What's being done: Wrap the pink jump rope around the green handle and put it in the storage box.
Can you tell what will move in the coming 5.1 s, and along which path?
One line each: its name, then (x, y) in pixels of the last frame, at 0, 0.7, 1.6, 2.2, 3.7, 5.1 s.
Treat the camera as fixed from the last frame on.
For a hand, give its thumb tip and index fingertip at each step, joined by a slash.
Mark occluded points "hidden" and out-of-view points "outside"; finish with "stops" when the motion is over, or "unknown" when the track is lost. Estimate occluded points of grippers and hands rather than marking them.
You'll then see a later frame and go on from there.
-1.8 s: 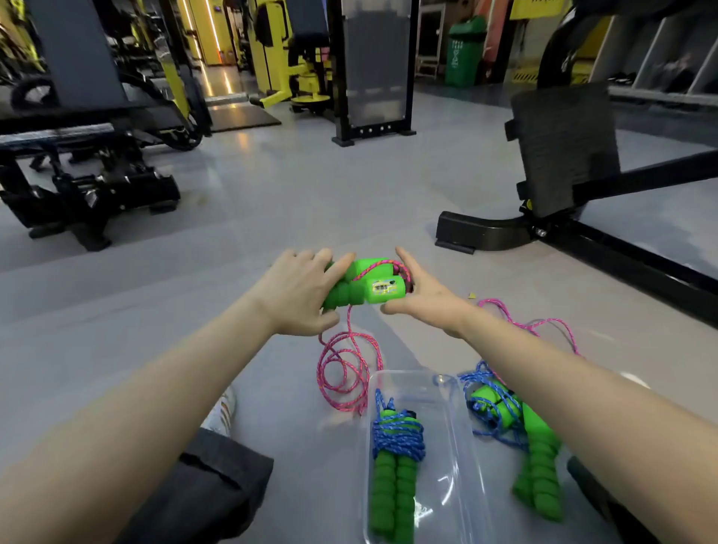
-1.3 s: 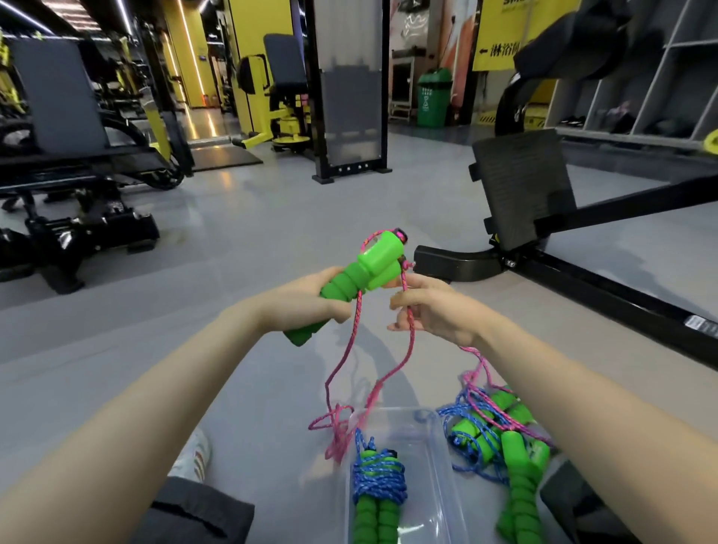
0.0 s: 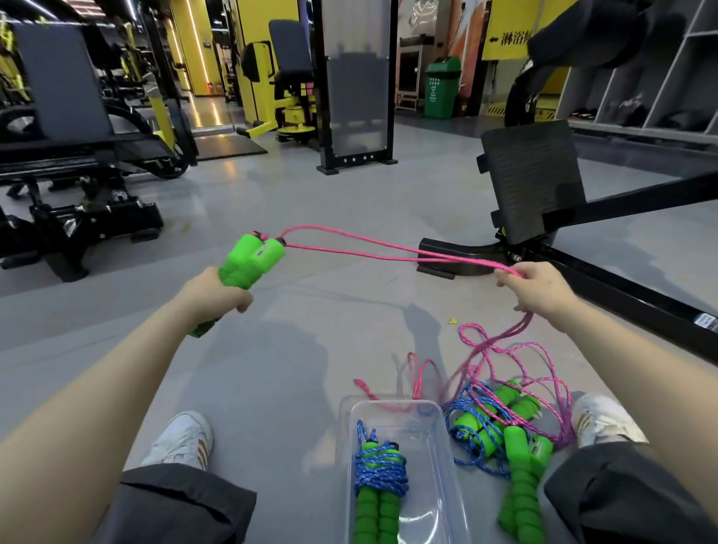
pink jump rope with green handles: (240, 273) (332, 243) (318, 270) (344, 300) (367, 295) (346, 244)
left hand: (253, 303)/(237, 294) (353, 240)/(351, 246) (330, 298)/(323, 295) (333, 324)/(363, 342) (381, 306)/(380, 323) (356, 247)/(330, 236)
right hand: (496, 269)/(498, 287) (375, 295)/(371, 293) (470, 367)/(468, 312) (398, 317)/(382, 304) (409, 234)/(409, 256) (409, 255)/(398, 269)

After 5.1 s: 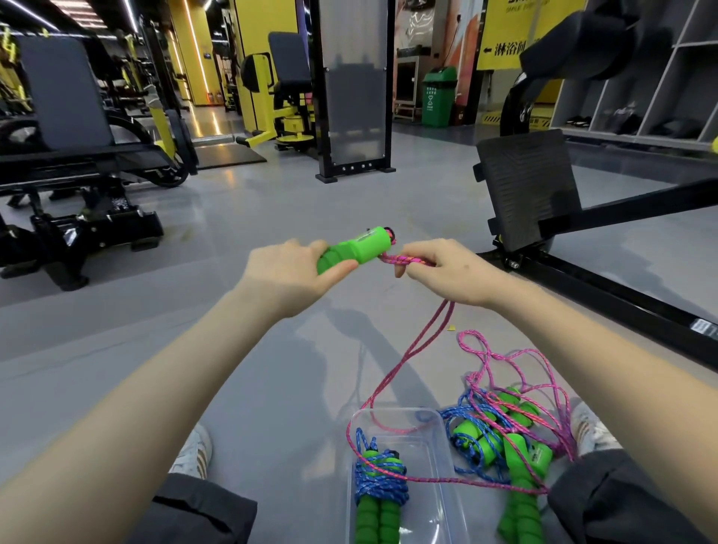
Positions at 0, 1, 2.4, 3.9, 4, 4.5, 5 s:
pink jump rope with green handles: (346, 254) (354, 240) (385, 322) (411, 305) (398, 275) (362, 322) (410, 320)
left hand: (355, 257)/(329, 246) (347, 244)/(338, 249) (384, 326)/(342, 317) (400, 315)/(389, 292) (387, 289)/(376, 290) (366, 323)/(330, 321) (396, 325)/(388, 317)
right hand: (407, 265)/(396, 278) (400, 290)/(388, 298) (426, 263)/(404, 272) (419, 300)/(427, 305) (409, 283)/(411, 303) (406, 295)/(420, 307) (418, 305)/(422, 321)

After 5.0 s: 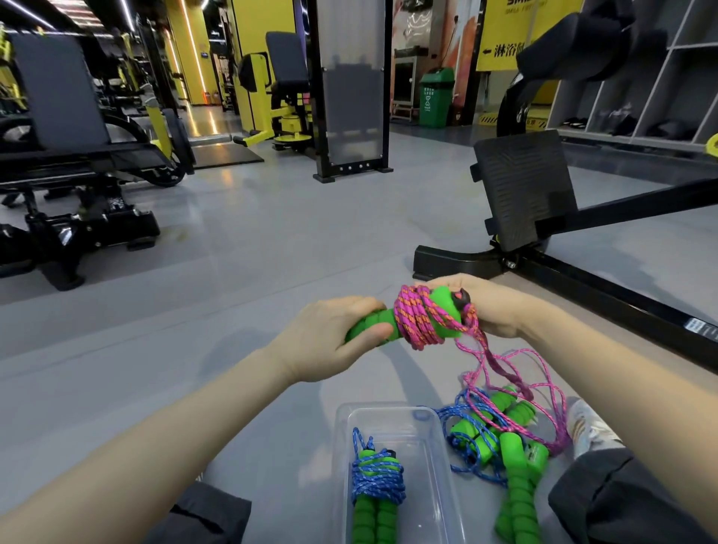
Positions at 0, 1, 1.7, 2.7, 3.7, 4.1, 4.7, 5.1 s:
pink jump rope with green handles: (406, 319) (380, 313) (349, 315) (435, 355) (407, 316) (390, 294) (394, 302) (384, 294)
left hand: (392, 324)/(384, 316) (389, 326)/(346, 329) (343, 286)/(354, 347) (422, 370)/(390, 329) (404, 334)/(390, 285) (395, 308)/(370, 271) (353, 326)/(373, 274) (351, 324)/(366, 270)
right hand: (414, 304)/(418, 320) (399, 290)/(404, 293) (425, 220)/(416, 242) (400, 290)/(398, 303) (388, 261)/(382, 269) (381, 282)/(391, 267) (390, 290)/(394, 264) (386, 276)/(381, 274)

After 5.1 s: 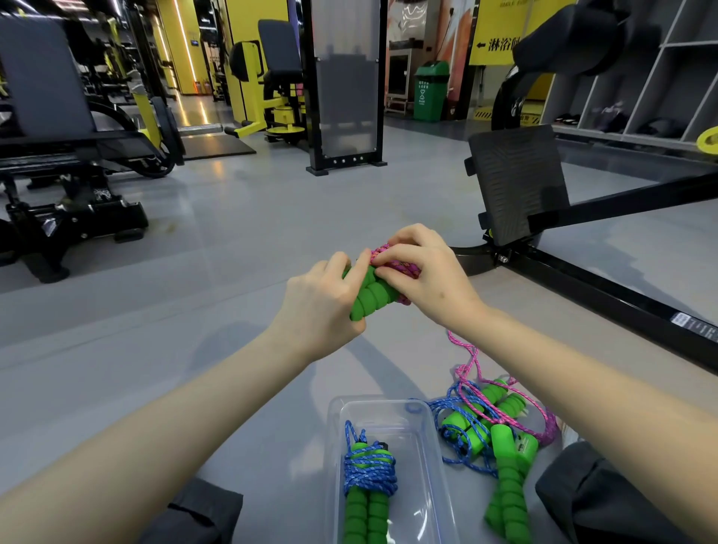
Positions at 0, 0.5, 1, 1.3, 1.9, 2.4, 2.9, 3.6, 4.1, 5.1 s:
pink jump rope with green handles: (377, 286) (381, 289) (386, 292) (385, 286) (392, 299) (392, 302) (384, 309) (384, 305) (385, 298) (374, 378)
left hand: (344, 317)/(359, 262) (349, 327)/(359, 258) (358, 334)/(364, 259) (366, 321)/(359, 242) (347, 334)/(368, 259) (343, 327)/(376, 257) (346, 338)/(364, 273) (339, 343)/(344, 314) (374, 325)/(351, 306) (373, 366)/(375, 388)
right hand: (379, 269)/(375, 266) (385, 259)/(392, 256) (396, 271)/(401, 268) (405, 262)/(399, 262) (402, 280)/(391, 284) (396, 284)/(396, 287) (396, 283)/(402, 284) (403, 276)/(392, 275) (403, 247)/(408, 230) (398, 403)/(376, 317)

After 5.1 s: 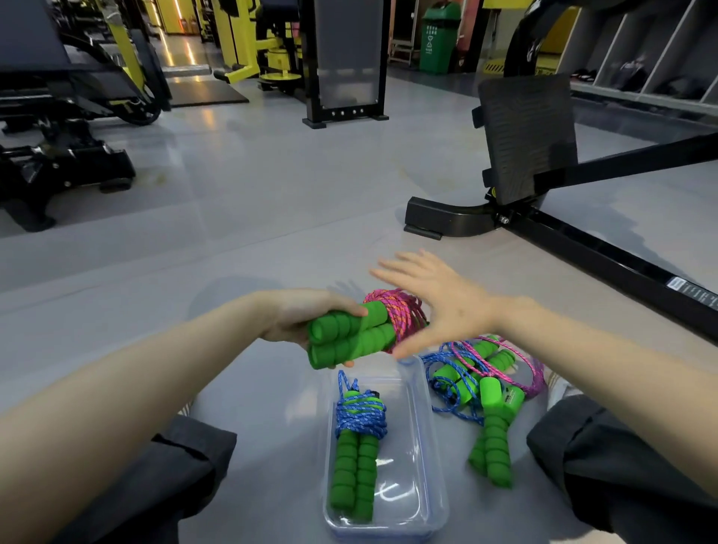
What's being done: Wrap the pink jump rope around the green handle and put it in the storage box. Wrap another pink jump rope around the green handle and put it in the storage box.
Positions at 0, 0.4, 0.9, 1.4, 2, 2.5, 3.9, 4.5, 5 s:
pink jump rope with green handles: (368, 328) (390, 359) (393, 445) (408, 446) (404, 457) (403, 460) (404, 436) stops
pink jump rope with green handles: (496, 417) (496, 417) (496, 417) (496, 417) (496, 417) (496, 417) (503, 409) (422, 257) (307, 188)
left hand: (368, 314)/(369, 337) (337, 287)/(341, 311) (372, 478)/(375, 402) (381, 490)/(385, 407) (383, 483)/(383, 399) (384, 485)/(382, 398) (518, 430)/(509, 423) (419, 258)/(417, 277) (313, 205)/(340, 221)
right hand: (392, 350)/(372, 266) (365, 362)/(380, 371) (370, 424)/(388, 360) (388, 454)/(382, 379) (377, 490)/(381, 391) (382, 509)/(376, 396) (502, 378)/(499, 399) (465, 263)/(463, 231) (365, 245)/(359, 242)

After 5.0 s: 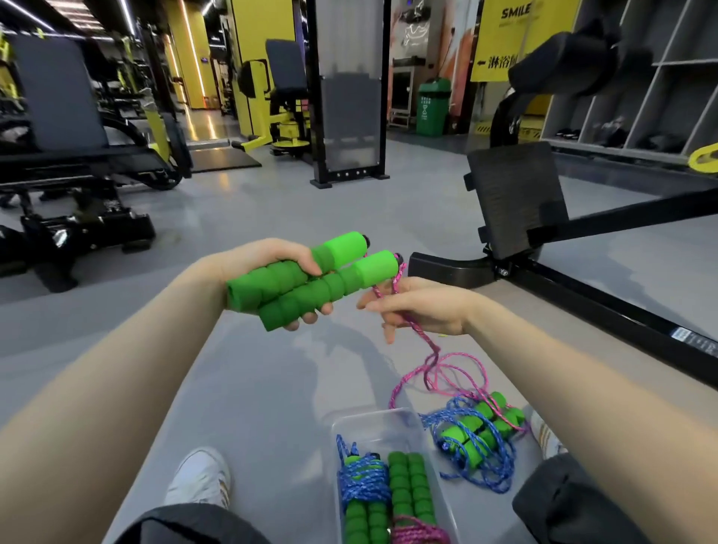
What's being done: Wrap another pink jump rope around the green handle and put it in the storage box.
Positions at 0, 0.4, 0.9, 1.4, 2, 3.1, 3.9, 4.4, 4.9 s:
pink jump rope with green handles: (316, 280) (342, 295) (342, 289) (344, 260) (221, 234) (291, 268) (342, 284) (351, 324) (403, 306)
left hand: (321, 287)/(345, 294) (352, 282)/(383, 297) (365, 283)/(368, 315) (366, 243)/(372, 258) (246, 227)/(244, 238) (316, 273)/(310, 279) (370, 245)/(365, 304) (394, 312)/(357, 338) (421, 263)/(417, 341)
right hand: (368, 312)/(363, 310) (384, 253)/(373, 275) (387, 249)/(393, 266) (354, 311)/(361, 332) (463, 277)/(464, 299) (475, 276)/(472, 283) (383, 294)/(385, 305) (412, 267)/(395, 274) (414, 267)/(380, 284)

